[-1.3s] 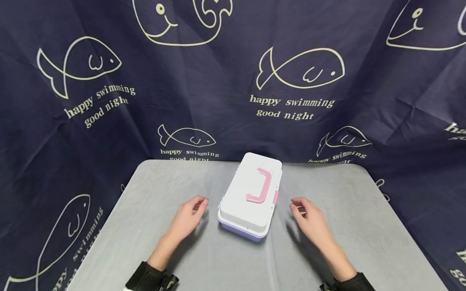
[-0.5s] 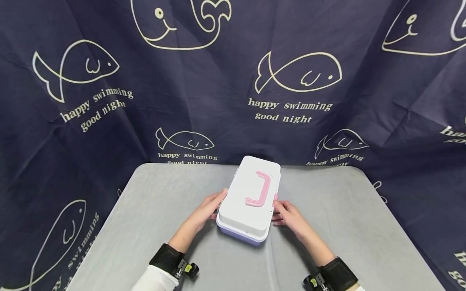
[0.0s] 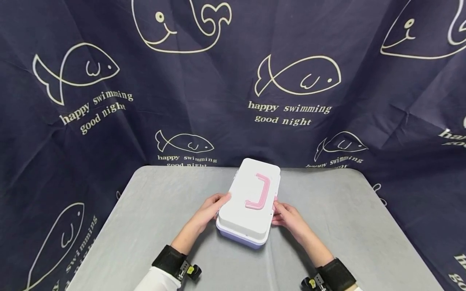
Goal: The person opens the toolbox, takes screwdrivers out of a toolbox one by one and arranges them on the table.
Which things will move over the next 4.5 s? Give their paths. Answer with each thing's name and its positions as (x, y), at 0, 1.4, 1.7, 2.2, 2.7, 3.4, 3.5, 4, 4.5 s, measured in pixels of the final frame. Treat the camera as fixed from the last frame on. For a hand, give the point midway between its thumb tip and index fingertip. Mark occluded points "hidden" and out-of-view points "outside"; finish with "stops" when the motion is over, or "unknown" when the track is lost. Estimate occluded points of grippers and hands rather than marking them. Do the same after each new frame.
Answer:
white and purple toolbox with pink handle: (248, 203) (246, 219) stops
left hand: (227, 199) (224, 215) (247, 228) (252, 226) stops
right hand: (271, 209) (267, 214) (267, 212) (267, 212) (266, 212) (272, 212) (273, 212) (279, 219) (272, 222)

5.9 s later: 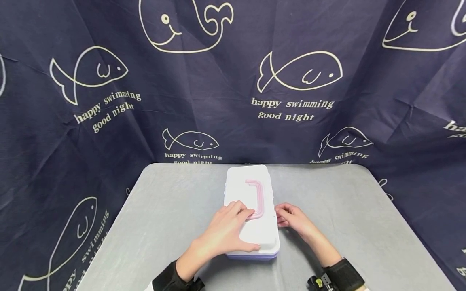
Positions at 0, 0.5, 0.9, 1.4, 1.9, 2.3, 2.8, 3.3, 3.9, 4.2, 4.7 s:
white and purple toolbox with pink handle: (250, 213) (249, 212) (248, 211) (244, 210) (238, 210) (231, 210) (225, 211) stops
left hand: (254, 233) (245, 229) (237, 226) (219, 223) (196, 225) (182, 228) (165, 212) (166, 221) (171, 227) (172, 227) (167, 221)

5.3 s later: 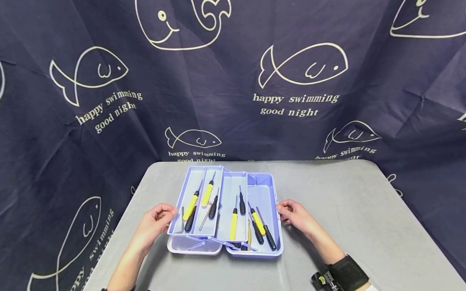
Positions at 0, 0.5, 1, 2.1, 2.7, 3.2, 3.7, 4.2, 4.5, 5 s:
yellow-handled screwdriver: (192, 204) (192, 204) (192, 204) (177, 207) (182, 199) (211, 192) (258, 194) (293, 201) (308, 209) (312, 214)
right hand: (275, 210) (275, 208) (227, 182) (180, 210) (183, 198) (215, 191) (259, 193) (292, 203) (308, 209) (314, 216)

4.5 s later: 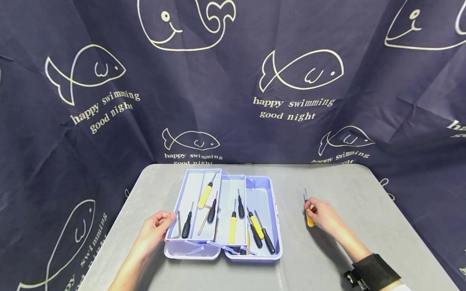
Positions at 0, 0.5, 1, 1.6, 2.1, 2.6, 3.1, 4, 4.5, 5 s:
black-handled screwdriver: (188, 222) (188, 222) (188, 222) (188, 222) (188, 222) (188, 222) (188, 222) (185, 225) (187, 220) (198, 212)
right hand: (305, 213) (311, 219) (315, 219) (314, 217) (291, 202) (247, 192) (200, 201) (179, 226) (178, 222) (190, 214)

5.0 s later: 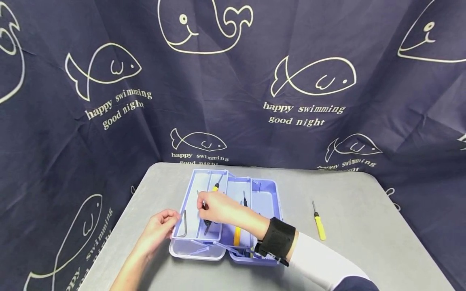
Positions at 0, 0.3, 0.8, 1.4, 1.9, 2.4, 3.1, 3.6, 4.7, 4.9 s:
black-handled screwdriver: (205, 212) (224, 202) (263, 196) (305, 200) (322, 213) (322, 219) (320, 218) (319, 218) hidden hidden
right hand: (198, 213) (218, 203) (261, 195) (304, 201) (322, 213) (321, 218) (318, 221) (318, 220) (269, 187) (254, 184)

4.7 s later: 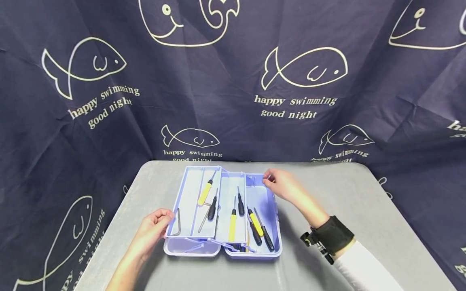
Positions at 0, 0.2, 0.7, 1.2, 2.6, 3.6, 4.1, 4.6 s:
yellow-handled screwdriver: (206, 190) (206, 190) (206, 190) (205, 191) (220, 187) (287, 191) (313, 202) (318, 211)
right hand: (262, 182) (247, 180) (212, 183) (199, 189) (213, 188) (284, 191) (313, 201) (319, 210)

